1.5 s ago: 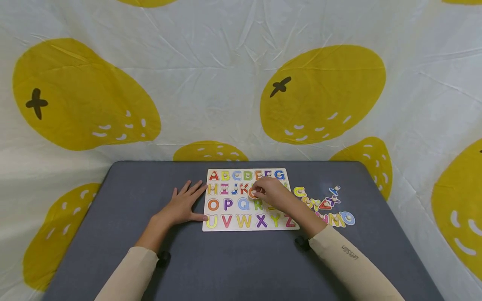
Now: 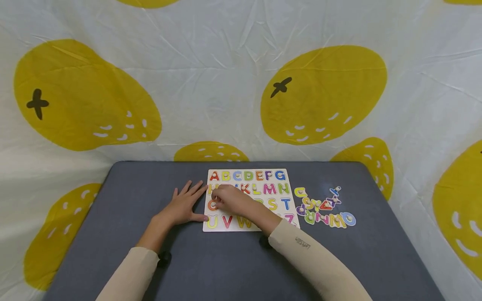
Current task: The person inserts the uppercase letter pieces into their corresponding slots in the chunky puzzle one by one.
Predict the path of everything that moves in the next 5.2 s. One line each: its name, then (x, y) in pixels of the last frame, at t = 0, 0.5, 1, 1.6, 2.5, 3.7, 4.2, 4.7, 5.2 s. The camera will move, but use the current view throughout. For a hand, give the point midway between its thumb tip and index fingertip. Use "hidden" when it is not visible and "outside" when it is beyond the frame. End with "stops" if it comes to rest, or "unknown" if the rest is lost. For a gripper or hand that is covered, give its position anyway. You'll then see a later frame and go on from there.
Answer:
purple letter P piece: (301, 211) hidden hidden (302, 210) (285, 204) (229, 204) stops
right hand: (218, 203) (245, 196) (289, 197) (304, 213) (290, 205) (235, 205) (232, 206) (234, 205) (256, 201)

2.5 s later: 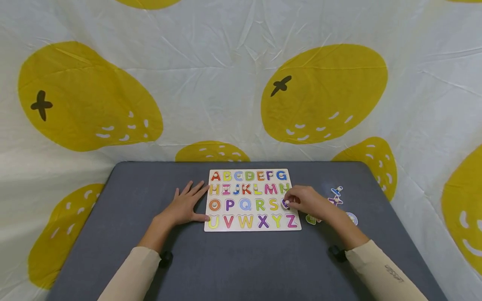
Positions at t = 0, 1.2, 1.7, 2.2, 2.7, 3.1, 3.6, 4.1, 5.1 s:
purple letter P piece: (286, 204) (230, 204) stops
right hand: (291, 204) (236, 205) (233, 205) (235, 205) (257, 201) (282, 202) (324, 204) (351, 217) (354, 217)

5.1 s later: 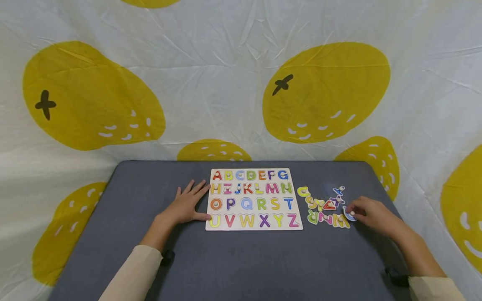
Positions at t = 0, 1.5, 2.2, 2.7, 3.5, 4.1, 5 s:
light blue letter Q piece: (350, 214) (271, 200) (246, 204) stops
right hand: (355, 217) (275, 201) (251, 204) (248, 205) (258, 198) (297, 195) (318, 219)

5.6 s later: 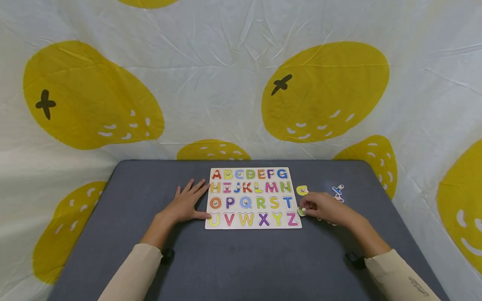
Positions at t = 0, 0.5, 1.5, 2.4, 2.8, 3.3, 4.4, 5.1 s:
green letter R piece: (303, 211) (282, 206) (261, 202) stops
yellow letter S piece: (309, 201) (309, 201) (309, 201) (309, 201) (309, 201) (310, 200) (292, 202) (274, 203)
right hand: (308, 213) (287, 207) (264, 203) (281, 195) (306, 189) (315, 195) (298, 202) (279, 203)

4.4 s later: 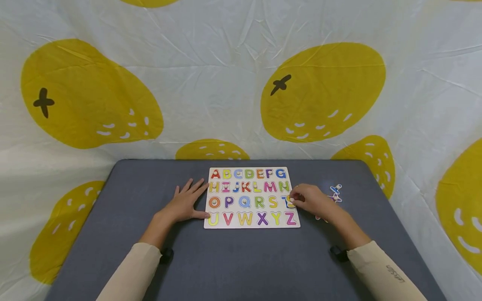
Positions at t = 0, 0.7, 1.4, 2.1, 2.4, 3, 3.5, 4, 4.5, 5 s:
yellow letter S piece: (291, 201) (273, 202) stops
blue letter T piece: (336, 190) (336, 190) (336, 190) (336, 190) (336, 190) (335, 190) (337, 188) (318, 190) (299, 192) (287, 200)
right hand: (296, 202) (278, 202) (280, 201) (320, 192) (335, 187) (342, 189) (344, 187) (327, 191) (307, 196) (292, 201)

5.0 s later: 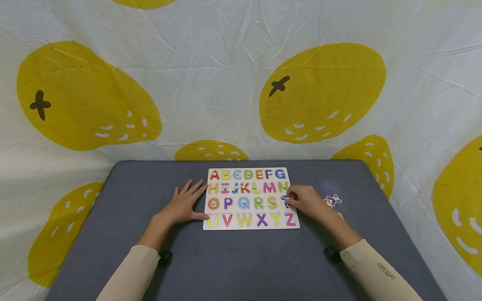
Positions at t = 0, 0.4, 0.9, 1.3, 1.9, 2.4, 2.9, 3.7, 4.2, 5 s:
yellow letter U piece: (300, 190) (300, 190) (300, 190) (300, 190) (299, 190) (299, 190) (285, 192) (232, 213) (213, 220) (211, 220)
right hand: (292, 201) (290, 203) (290, 203) (304, 195) (306, 192) (305, 191) (290, 193) (234, 214) (217, 221) (214, 221)

